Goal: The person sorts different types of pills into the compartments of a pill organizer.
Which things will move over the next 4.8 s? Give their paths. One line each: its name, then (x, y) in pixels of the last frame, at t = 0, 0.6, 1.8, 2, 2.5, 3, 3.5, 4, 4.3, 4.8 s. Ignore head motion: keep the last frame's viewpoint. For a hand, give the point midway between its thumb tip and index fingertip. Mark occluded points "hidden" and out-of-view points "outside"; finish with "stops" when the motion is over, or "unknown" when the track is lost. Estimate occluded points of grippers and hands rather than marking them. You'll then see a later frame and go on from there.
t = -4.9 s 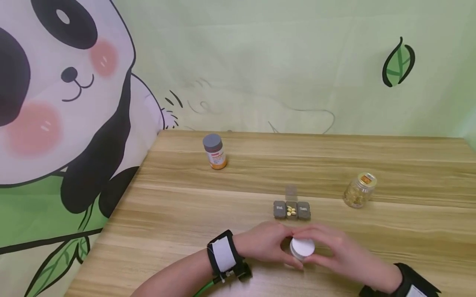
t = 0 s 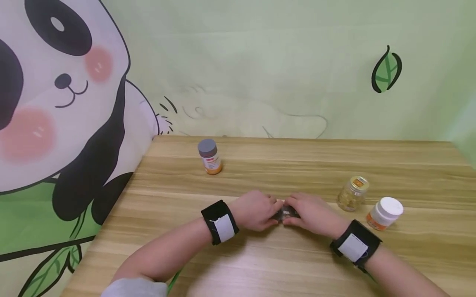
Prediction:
grey pill bottle with orange and white label: (212, 163) (212, 163) (212, 163) (212, 164) (211, 165) (214, 188) (242, 231) (281, 248) (293, 252) (293, 253)
grey bottle cap with orange inside: (207, 147) (207, 147) (207, 147) (207, 147) (206, 149) (209, 171) (241, 213) (283, 233) (298, 241) (298, 242)
left hand: (272, 208) (269, 192) (206, 148) (210, 150) (213, 153) (218, 176) (246, 216) (282, 237) (296, 243) (295, 244)
right hand: (278, 210) (277, 209) (294, 204) (294, 206) (297, 209) (299, 221) (300, 227) (292, 234) (288, 238) (287, 239)

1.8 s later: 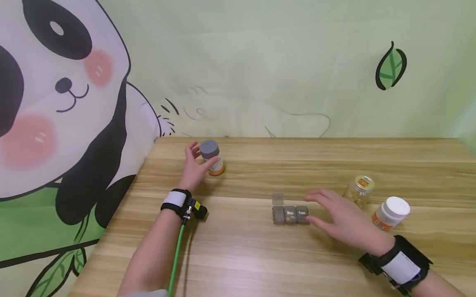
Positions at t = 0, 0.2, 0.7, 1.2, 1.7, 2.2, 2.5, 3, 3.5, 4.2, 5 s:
grey pill bottle with orange and white label: (215, 165) (214, 165) (213, 166) (216, 189) (245, 232) (286, 250) (298, 254) stops
grey bottle cap with orange inside: (209, 148) (208, 149) (208, 150) (211, 172) (244, 215) (287, 235) (302, 243) stops
left hand: (207, 149) (212, 151) (215, 154) (220, 177) (249, 217) (287, 238) (300, 245) stops
right hand: (297, 204) (298, 207) (301, 210) (303, 222) (304, 228) (296, 235) (293, 240) (291, 240) (292, 239) stops

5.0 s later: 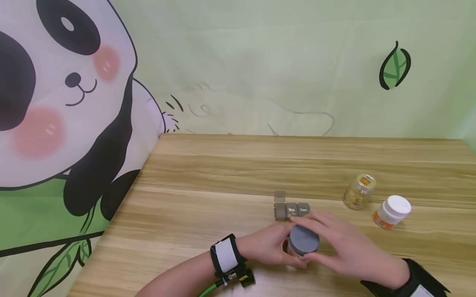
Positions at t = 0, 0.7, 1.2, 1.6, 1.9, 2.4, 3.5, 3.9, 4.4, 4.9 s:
right hand: (291, 232) (294, 236) (295, 230) (298, 232) (294, 232) (297, 227) (293, 227) (301, 227) (295, 231) (297, 227)

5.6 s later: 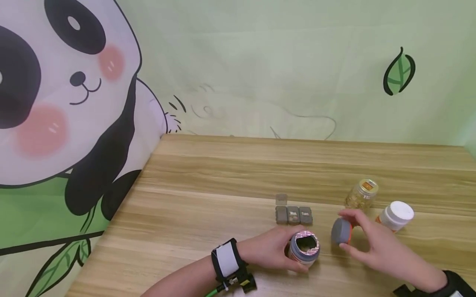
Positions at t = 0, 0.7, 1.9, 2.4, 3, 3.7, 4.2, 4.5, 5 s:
grey pill organizer: (294, 215) (294, 215) (294, 215) (294, 215) (293, 214) (282, 214) stops
grey pill bottle with orange and white label: (304, 250) (304, 250) (304, 252) (304, 251) (317, 214) (302, 210) (299, 210) stops
grey bottle cap with orange inside: (341, 232) (347, 247) stops
left hand: (303, 247) (303, 247) (273, 204) (275, 209) stops
right hand: (328, 224) (331, 239) (295, 237) (291, 240) (301, 208) (289, 206) stops

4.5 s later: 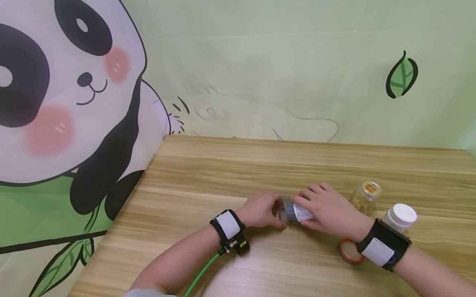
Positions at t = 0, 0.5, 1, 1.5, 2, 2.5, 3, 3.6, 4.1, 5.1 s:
grey pill organizer: (283, 215) (283, 216) (283, 217) (283, 217) (283, 217) (283, 217) (283, 218) (285, 217) (287, 217) (297, 216)
grey pill bottle with orange and white label: (301, 211) (299, 210) (299, 209) (298, 210) (297, 210) (297, 210) (297, 209) (299, 209) (308, 208) (309, 253)
right hand: (290, 208) (289, 207) (288, 206) (287, 206) (287, 207) (287, 206) (287, 206) (288, 206) (294, 203) (298, 242)

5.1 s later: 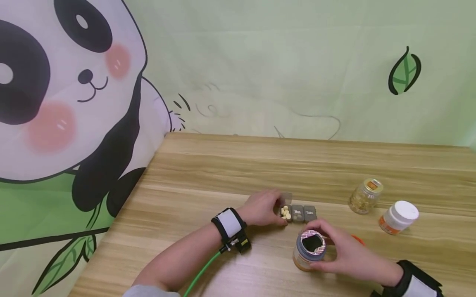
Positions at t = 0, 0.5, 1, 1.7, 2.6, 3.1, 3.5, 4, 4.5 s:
grey bottle cap with orange inside: (357, 242) (357, 242) (352, 248) (357, 225) (316, 242) stops
left hand: (278, 210) (276, 211) (310, 244) (311, 242) (308, 247) stops
right hand: (299, 239) (327, 235) (332, 240) (332, 217) (309, 234) (306, 233) (307, 233) (300, 237) (301, 237)

